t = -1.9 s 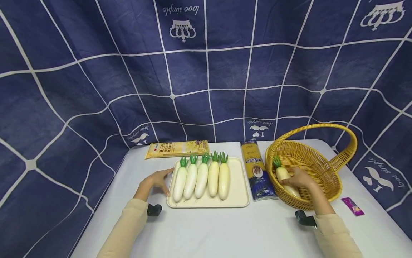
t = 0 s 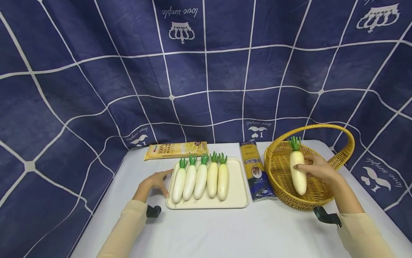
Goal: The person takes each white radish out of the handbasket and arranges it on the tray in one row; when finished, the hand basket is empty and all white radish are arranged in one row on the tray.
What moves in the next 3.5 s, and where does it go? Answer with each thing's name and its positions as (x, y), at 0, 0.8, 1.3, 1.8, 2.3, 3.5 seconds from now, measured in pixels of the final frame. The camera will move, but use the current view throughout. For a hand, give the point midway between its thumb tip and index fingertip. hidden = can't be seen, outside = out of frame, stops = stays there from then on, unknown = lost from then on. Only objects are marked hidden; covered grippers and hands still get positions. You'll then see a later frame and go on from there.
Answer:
white radish with green top: (298, 171) (302, 177) (292, 183) (267, 185) (247, 181) (235, 179)
right hand: (299, 164) (305, 171) (294, 177) (269, 178) (246, 174) (233, 175)

